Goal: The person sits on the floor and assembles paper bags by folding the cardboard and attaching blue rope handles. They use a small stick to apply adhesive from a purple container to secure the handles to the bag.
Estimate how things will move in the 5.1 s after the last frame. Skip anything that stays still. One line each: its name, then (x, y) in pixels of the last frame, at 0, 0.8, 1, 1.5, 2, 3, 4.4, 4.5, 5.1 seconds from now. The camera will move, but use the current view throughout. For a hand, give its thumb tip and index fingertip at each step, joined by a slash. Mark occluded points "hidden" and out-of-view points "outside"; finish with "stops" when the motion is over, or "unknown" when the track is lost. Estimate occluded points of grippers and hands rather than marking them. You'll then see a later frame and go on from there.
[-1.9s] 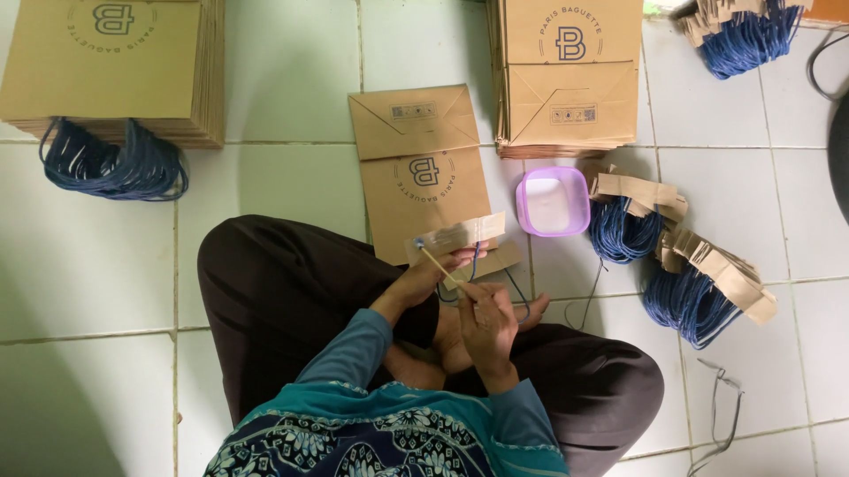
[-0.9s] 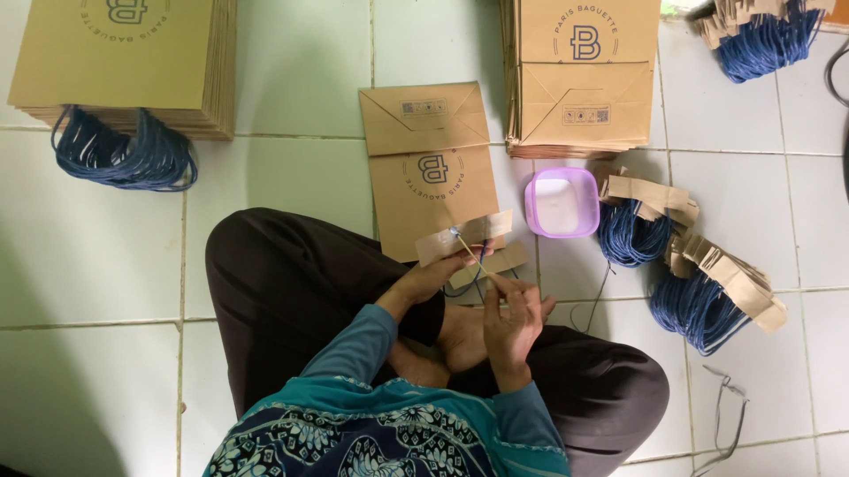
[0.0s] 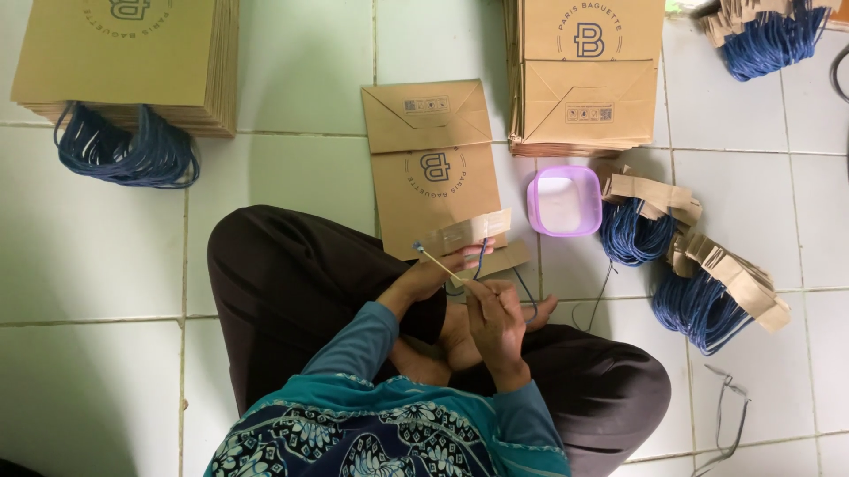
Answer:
thin wooden glue stick: (440, 265) (454, 263) (476, 254) (454, 263) (457, 265) (488, 256) (557, 257) (564, 227) (568, 225)
blue rope handle with cardboard strip: (466, 235) (465, 235) (466, 237) (465, 235) (462, 235) (463, 236) (467, 235) (467, 233) (442, 230)
left hand: (472, 262)/(490, 235) (472, 268)/(487, 232) (479, 268)/(485, 234) (476, 265)/(485, 248) (484, 266)/(489, 242) (480, 270)/(482, 259) (475, 269)/(491, 235) (474, 272)/(490, 234) (468, 252)/(473, 226)
right hand: (480, 287)/(482, 277) (484, 281)/(485, 279) (506, 274)/(504, 270) (490, 274)/(488, 276) (488, 282)/(486, 281) (509, 279)/(506, 273) (560, 268)/(560, 260) (575, 261)/(576, 253) (432, 278)/(443, 271)

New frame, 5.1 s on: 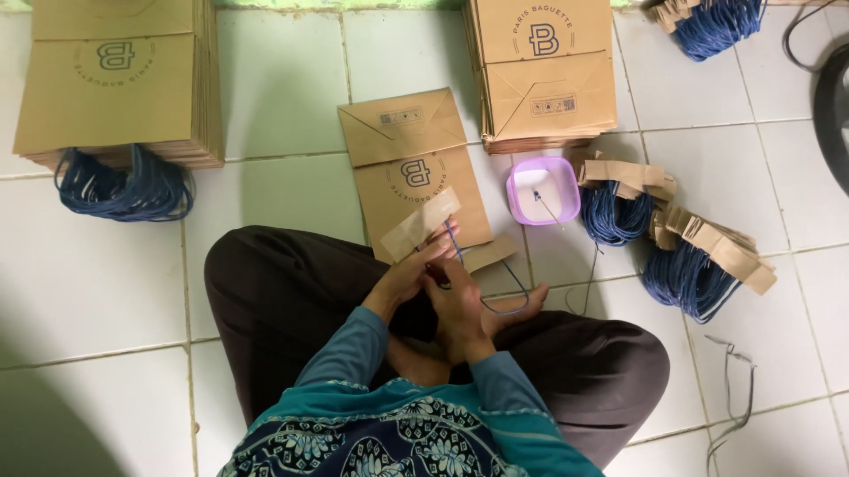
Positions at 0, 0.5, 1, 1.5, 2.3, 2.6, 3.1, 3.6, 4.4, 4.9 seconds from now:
blue rope handle with cardboard strip: (423, 225) (515, 217) (533, 214) (434, 246) (444, 233) (438, 225) (436, 229) stops
flat brown paper bag: (413, 172) (413, 172) (413, 162) (410, 152) stops
left hand: (450, 243)/(453, 219) (464, 297)/(473, 300) (415, 252)/(425, 211) (419, 230)/(419, 211) (404, 197)/(411, 194) (408, 200)/(415, 196) (415, 218)/(424, 209) (415, 221)/(424, 211) (417, 226)/(422, 218) (417, 226)/(421, 220)
right hand: (419, 272)/(428, 264) (544, 245)/(544, 248) (537, 243)/(547, 234) (460, 261)/(465, 248) (481, 245)/(478, 235) (467, 240)/(464, 229) (462, 242)/(458, 232) stops

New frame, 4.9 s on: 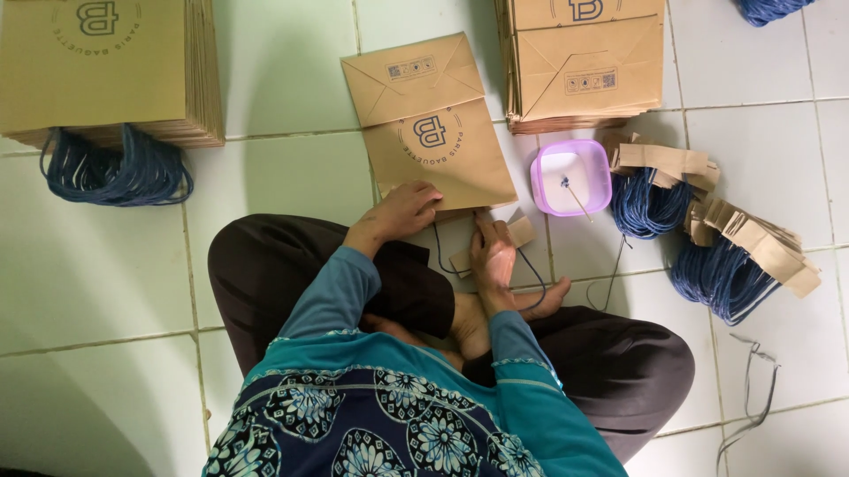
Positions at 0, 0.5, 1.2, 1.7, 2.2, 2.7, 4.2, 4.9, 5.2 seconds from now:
right hand: (478, 226)/(475, 217) (481, 229)/(477, 220) (481, 231)/(477, 218) (479, 230)/(480, 217) (438, 236)/(435, 227) (438, 234)/(436, 230) (436, 232)/(435, 232) (461, 224)/(458, 223) (486, 227)/(479, 218)

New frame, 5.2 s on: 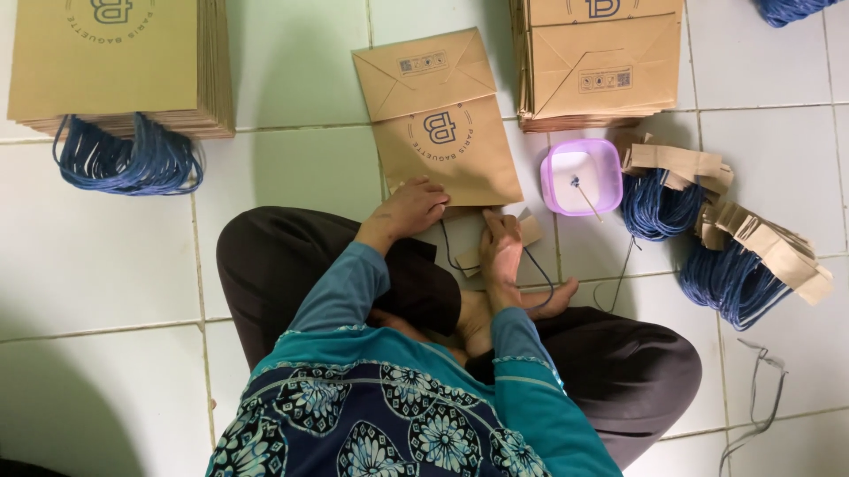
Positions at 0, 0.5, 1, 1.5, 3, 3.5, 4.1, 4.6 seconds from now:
left hand: (447, 207)/(446, 202) (446, 208)/(447, 202) (446, 208)/(447, 201) (436, 221)/(442, 212) (449, 238)/(446, 218) (449, 235)/(447, 213) (452, 230)/(445, 214) (446, 224)/(444, 217)
right hand: (493, 224)/(486, 214) (490, 228)/(482, 214) (456, 225)/(443, 214) (455, 234)/(445, 225) (448, 210)/(465, 200) (451, 207)/(461, 199) (444, 204)/(454, 196) (442, 205)/(447, 201)

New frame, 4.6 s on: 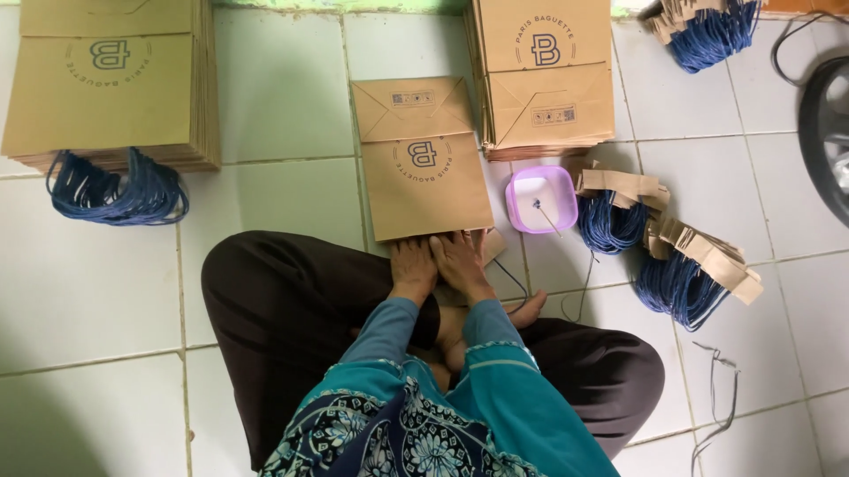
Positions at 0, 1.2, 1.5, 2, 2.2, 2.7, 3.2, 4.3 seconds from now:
blue rope handle with cardboard strip: (491, 248) (491, 248) (491, 248) (498, 272) (545, 259) (475, 272) (477, 256) (461, 249)
left hand: (430, 255)/(427, 248) (432, 256)/(426, 249) (439, 260)/(427, 247) (446, 270)/(439, 255) (458, 277)/(455, 261) (458, 262)/(477, 255) (479, 271)/(473, 239) (448, 245)/(471, 245)
right hand: (426, 237)/(429, 234) (434, 238)/(444, 228) (438, 250)/(444, 244) (524, 281)/(525, 273) (555, 281)/(559, 275) (488, 284)/(488, 275) (460, 291)/(464, 288) (562, 236)/(564, 235)

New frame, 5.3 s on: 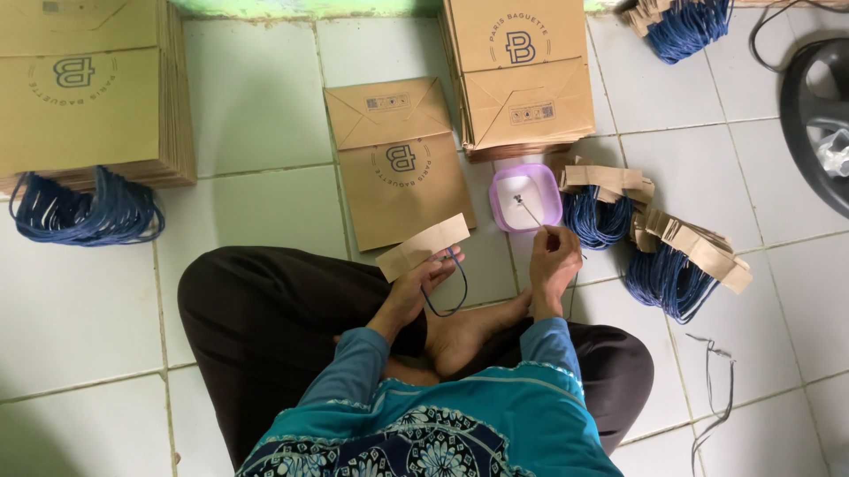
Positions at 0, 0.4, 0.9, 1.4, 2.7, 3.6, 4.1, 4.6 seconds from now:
thin wooden glue stick: (532, 216) (520, 224) (517, 232) (483, 242) (487, 238) (491, 236) (464, 247) (442, 265)
right hand: (545, 233)/(546, 233) (535, 236)/(535, 235) (542, 249)/(543, 250) (503, 259)/(500, 261) (506, 256)/(507, 258) (507, 257)/(508, 257) (489, 264)/(490, 262) (458, 284)/(457, 279)

